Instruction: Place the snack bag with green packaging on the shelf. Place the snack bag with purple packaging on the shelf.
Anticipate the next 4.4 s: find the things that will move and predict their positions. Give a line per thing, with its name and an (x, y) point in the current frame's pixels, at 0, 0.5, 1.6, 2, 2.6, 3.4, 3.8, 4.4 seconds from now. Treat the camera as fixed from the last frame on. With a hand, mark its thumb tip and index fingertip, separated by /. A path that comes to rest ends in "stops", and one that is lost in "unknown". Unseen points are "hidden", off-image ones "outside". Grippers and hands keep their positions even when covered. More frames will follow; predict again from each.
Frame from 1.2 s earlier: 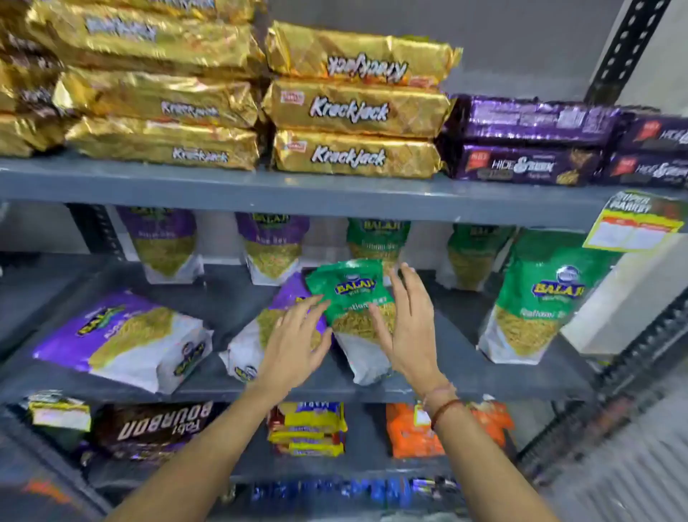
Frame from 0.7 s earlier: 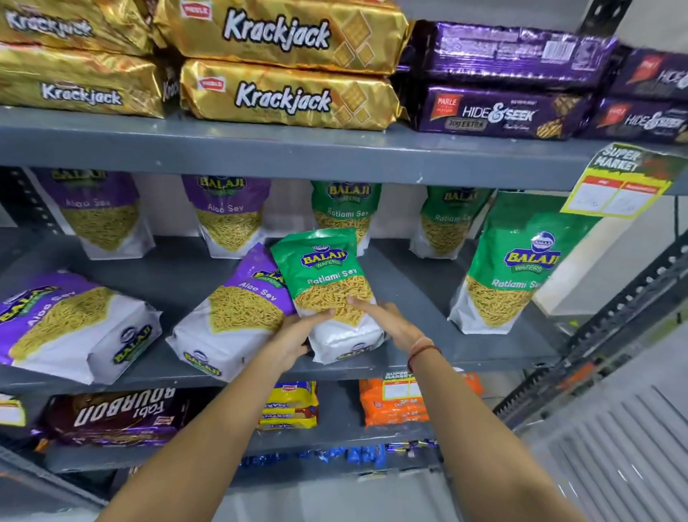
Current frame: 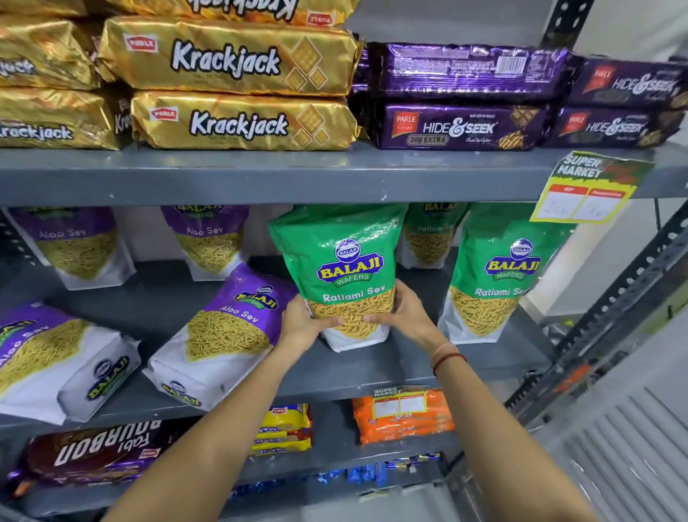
green Balaji Ratlami Sev bag: (347, 278) (378, 278) (392, 280) stops
purple Balaji Aloo Sev bag: (225, 333) (225, 333) (227, 292) (226, 285) (200, 287) stops
purple Balaji Aloo Sev bag: (45, 357) (45, 357) (45, 357) (45, 357) (45, 357) (59, 349) (53, 297) (36, 292)
left hand: (342, 325)/(330, 300) (355, 328)/(336, 301) (184, 327)/(176, 314) (198, 333)/(176, 310) (98, 322)/(81, 307) (33, 374)/(43, 378) outside outside
right hand: (364, 322)/(374, 290) (381, 324)/(402, 300) (222, 341)/(244, 304) (236, 328)/(254, 288) (189, 338)/(202, 324) (56, 353)/(96, 345) (44, 368)/(83, 342) (14, 362)/(67, 324)

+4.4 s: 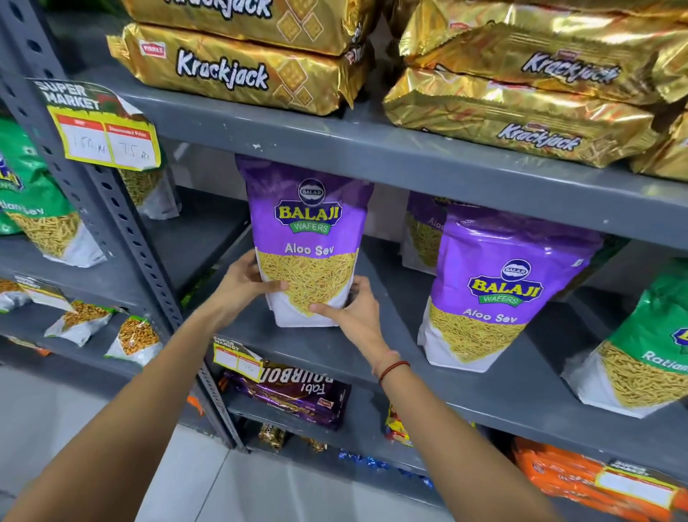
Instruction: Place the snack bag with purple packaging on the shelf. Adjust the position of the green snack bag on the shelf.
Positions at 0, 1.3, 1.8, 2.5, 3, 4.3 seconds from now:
green Balaji Ratlami Sev bag: (654, 349) (654, 349) (654, 349) (654, 349) (654, 349) (612, 333)
purple Balaji Aloo Sev bag: (496, 297) (496, 297) (496, 297) (452, 294) stops
purple Balaji Aloo Sev bag: (307, 245) (287, 246) (266, 247) stops
left hand: (289, 287)/(283, 255) (233, 204)/(231, 200) (436, 364)/(418, 304) (418, 354)/(405, 323) (473, 391)/(468, 385) (573, 400)/(553, 369)
right hand: (309, 308)/(341, 285) (301, 320)/(330, 290) (481, 364)/(520, 346) (437, 351)/(457, 334) (575, 398)/(602, 399) (599, 404)/(634, 386)

